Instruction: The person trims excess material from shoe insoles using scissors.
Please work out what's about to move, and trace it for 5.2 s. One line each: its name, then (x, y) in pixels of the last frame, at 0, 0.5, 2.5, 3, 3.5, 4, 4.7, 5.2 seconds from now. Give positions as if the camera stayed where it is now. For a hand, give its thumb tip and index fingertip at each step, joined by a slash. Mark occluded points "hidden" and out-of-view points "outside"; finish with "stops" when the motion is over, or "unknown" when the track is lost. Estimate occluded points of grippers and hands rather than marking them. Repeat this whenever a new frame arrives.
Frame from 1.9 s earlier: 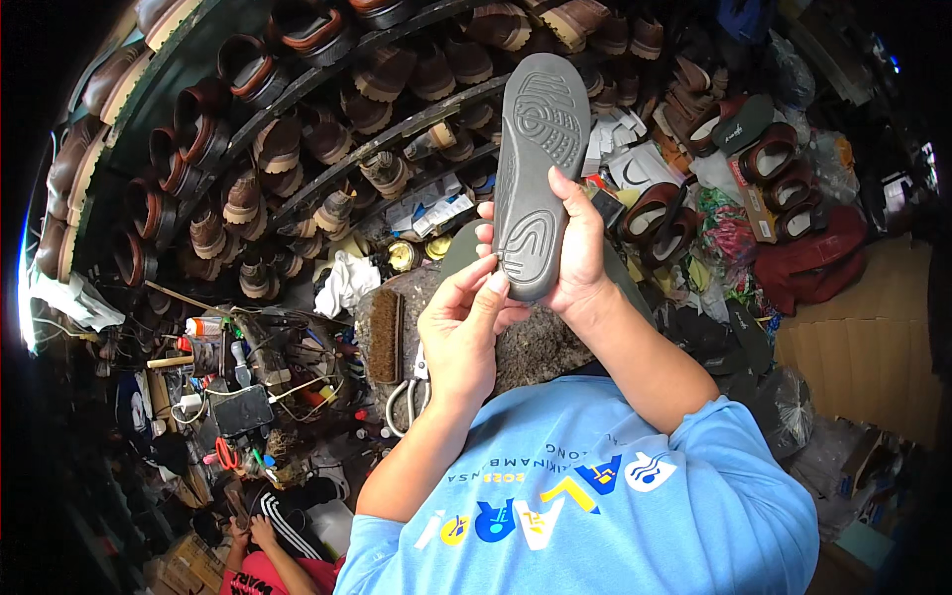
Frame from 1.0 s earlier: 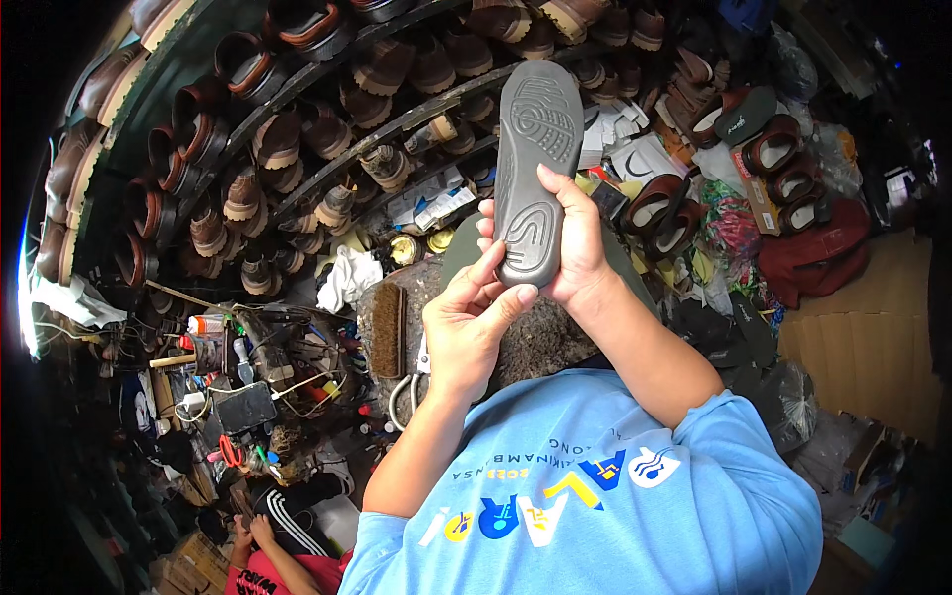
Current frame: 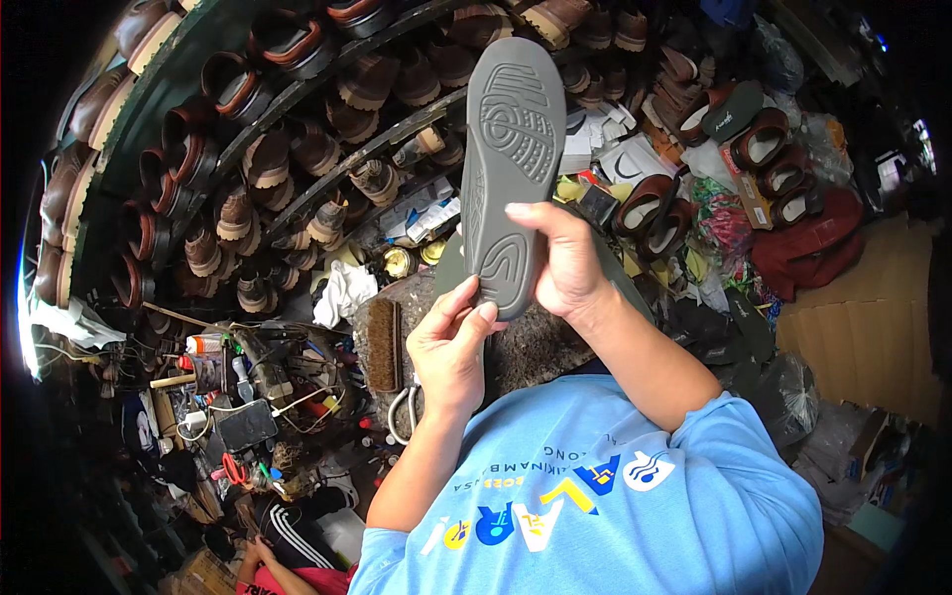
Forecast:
green insole with gray patterned underside: (510, 178) (534, 177) (514, 183) (489, 178) (476, 172) (482, 174) (495, 178) (496, 173)
green insole with white logo: hidden hidden hidden (539, 146) (525, 142) (496, 149) (455, 161) (453, 149)
left hand: (487, 310)/(473, 278) (501, 322)/(486, 288) (483, 312)/(470, 284) (467, 309)/(456, 281) (465, 310)/(453, 284) (475, 310)/(458, 284) (502, 315)/(483, 290) (500, 319)/(481, 291)
right hand: (523, 204)/(485, 196) (537, 189)/(493, 189) (494, 223)/(487, 201) (523, 259)/(474, 199) (514, 253)/(473, 206) (495, 223)/(478, 206) (498, 222)/(488, 198) (499, 217)/(493, 186)

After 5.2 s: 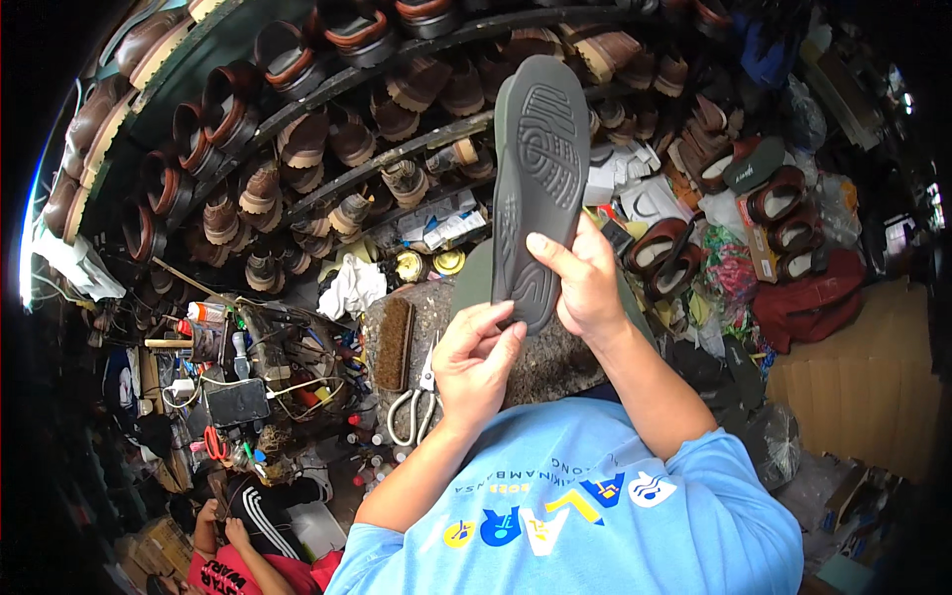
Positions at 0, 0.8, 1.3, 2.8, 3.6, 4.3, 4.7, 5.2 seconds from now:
green insole with gray patterned underside: (538, 193) (537, 207) (540, 205) (503, 226) (502, 228) (504, 265) (502, 283) (529, 272)
green insole with white logo: (501, 164) hidden hidden (451, 177) (442, 186) (435, 194) (436, 212) (479, 219)
left hand: (520, 333)/(506, 303) (495, 317)/(479, 281) (496, 316)/(485, 282) (464, 225)/(457, 208) (460, 215)/(449, 190) (459, 245)/(454, 222) (459, 270)/(453, 249) (426, 439)/(415, 394)

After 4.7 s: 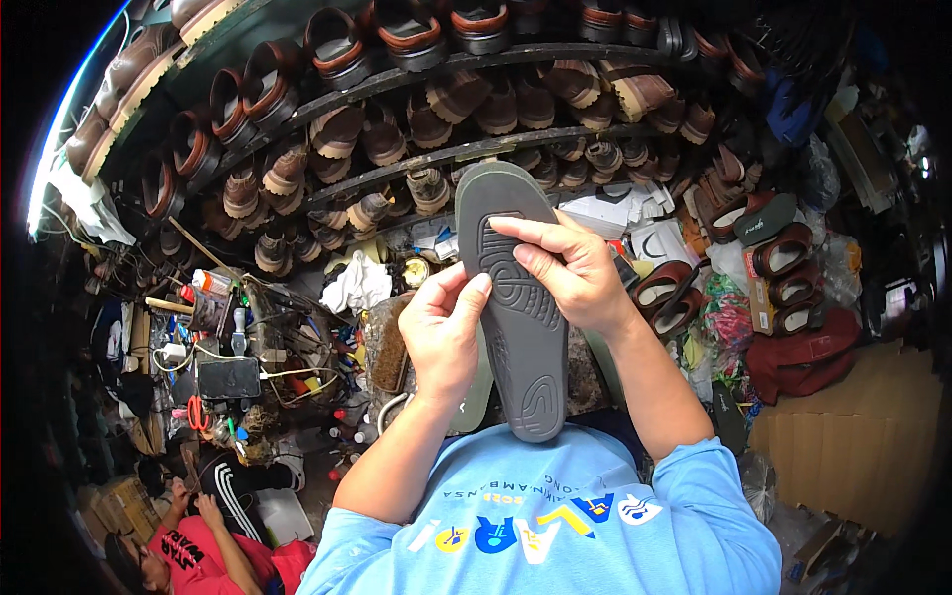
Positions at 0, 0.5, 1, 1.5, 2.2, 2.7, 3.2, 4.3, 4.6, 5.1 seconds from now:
green insole with gray patterned underside: (519, 300) (545, 294) (556, 298) (572, 310) (570, 309) (564, 307) (568, 311) (593, 322) (594, 328) (605, 337)
green insole with white logo: (467, 223) (506, 236) (514, 225) (545, 233) (548, 233) (537, 224) (541, 210) hidden hidden hidden
large metal scissors with pale handles: (393, 409) (422, 390) (399, 413) (519, 335) (518, 332) (516, 322) (510, 307) (511, 305) (510, 312) (511, 313)
left hand: (479, 281)/(476, 260) (413, 442)/(410, 396) (395, 461)/(390, 411) (528, 388)/(519, 295) (528, 395)/(515, 295) (517, 384)/(502, 289) (509, 363)/(504, 279) (499, 365)/(509, 265) (495, 371)/(505, 281) (474, 366)/(501, 288)
right hand: (523, 254)/(499, 229) (539, 262)/(530, 224) (548, 274)/(539, 231) (572, 295)/(576, 233) (572, 300)/(583, 234) (565, 296)/(572, 224) (566, 296)/(568, 228) (588, 314)/(576, 250) (593, 323)/(577, 264) (600, 331)/(572, 284)

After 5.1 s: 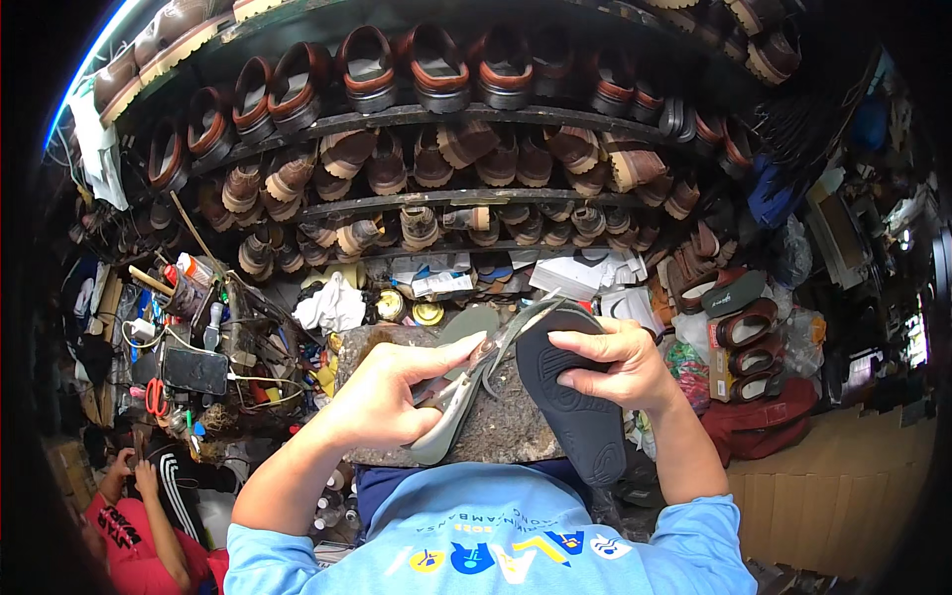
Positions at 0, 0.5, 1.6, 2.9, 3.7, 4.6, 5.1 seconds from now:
green insole with gray patterned underside: (573, 390) (580, 398) (592, 406) (614, 292) (621, 301) (628, 311) (630, 310)
large metal scissors with pale handles: (488, 358) (481, 363) (478, 338) (484, 372) (482, 356) stops
left hand: (447, 403)/(483, 335) (430, 405)/(483, 339) (474, 389)/(476, 332) (480, 436)/(480, 365) (481, 409)/(485, 327) (472, 406)/(488, 334) (464, 408)/(485, 334)
right hand: (568, 384)/(549, 339) (576, 390)/(547, 355) (574, 404)/(523, 392) (534, 298)/(556, 274) (532, 312)/(561, 278) (536, 327)/(567, 288) (535, 332)/(563, 292)

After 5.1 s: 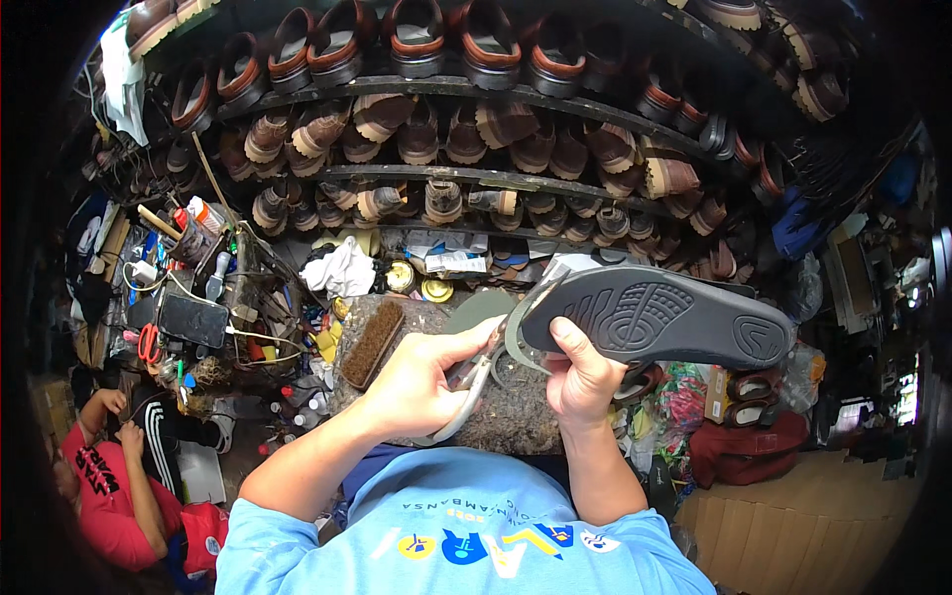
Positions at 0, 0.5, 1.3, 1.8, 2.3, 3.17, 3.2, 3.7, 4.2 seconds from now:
green insole with gray patterned underside: (654, 317) (655, 318) (654, 320) (647, 319) (617, 297) (542, 387) (540, 392) (457, 326) (412, 343)
green insole with white logo: hidden hidden hidden hidden hidden (567, 409) (564, 414) (516, 363) (506, 364)
green insole with white logo: (596, 382) (596, 382) (596, 382) (596, 382) (596, 382) (596, 382) (596, 382) (596, 382) (569, 377)
large metal scissors with pale handles: (495, 347) (487, 353) (490, 348) (487, 343) (465, 331) (362, 409) stops
left hand: (473, 393)/(504, 320) (465, 391)/(497, 325) (464, 393)/(499, 325) (466, 391)/(495, 326) (448, 372)/(468, 314) (479, 472)/(496, 366) (481, 477)/(498, 369) (445, 409)/(450, 350) (458, 398)/(456, 348)
right hand: (557, 326)/(590, 289) (553, 337)/(583, 300) (547, 343)/(572, 308) (542, 344)/(563, 311) (522, 325)/(540, 297) (548, 454)/(500, 403) (503, 460)/(475, 420) (536, 389)/(538, 356) (579, 427)/(577, 405)

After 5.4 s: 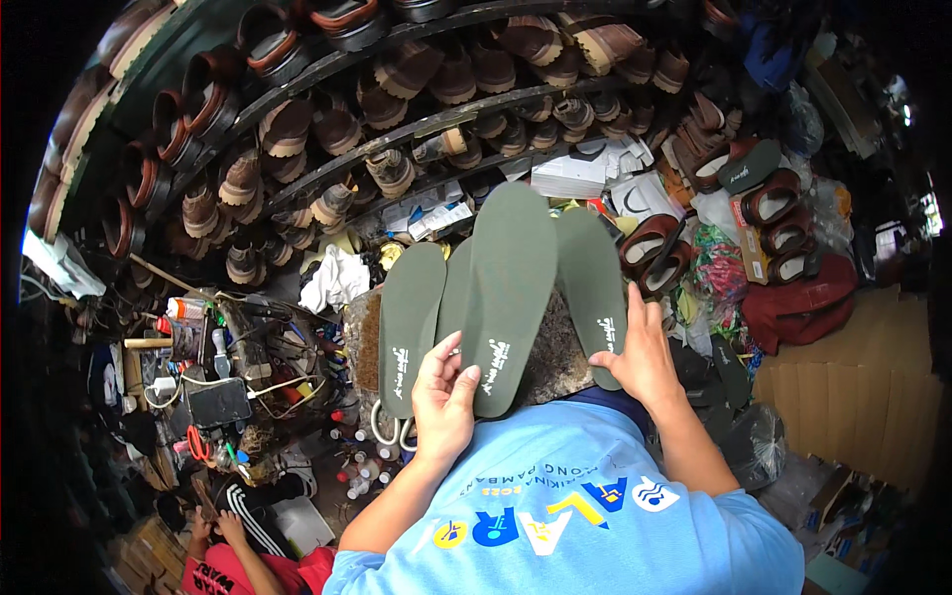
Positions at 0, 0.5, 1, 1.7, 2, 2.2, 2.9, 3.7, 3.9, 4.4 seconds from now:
green insole with white logo: (507, 297) (566, 278) (556, 292) (572, 237) (542, 246) (543, 244) (542, 255) (531, 245) stops
green insole with white logo: (593, 295) (592, 302) (603, 319) (611, 226) (584, 235) (596, 229) (598, 191) (598, 154) hidden hidden
large metal scissors with pale handles: (391, 421) (391, 421) (415, 428) (363, 482) (398, 405) (450, 335) (435, 358) (424, 362) (428, 372) (455, 394)
left hand: (474, 369)/(460, 335) (504, 374)/(480, 336) (405, 392)/(393, 362) (353, 520)/(347, 474) (441, 413)/(396, 361) (503, 365)/(474, 324) (488, 377)/(430, 336) (475, 370)/(419, 332) (475, 373)/(416, 337) (495, 401)/(439, 362)
right hand: (599, 353)/(633, 287) (572, 380)/(538, 331) (584, 414)/(526, 370) (602, 293)/(529, 248) (564, 308)/(493, 257) (555, 342)/(479, 270) (569, 246)/(500, 228) (560, 194)/(548, 170) (573, 171)/(575, 141) (572, 175)/(588, 147)

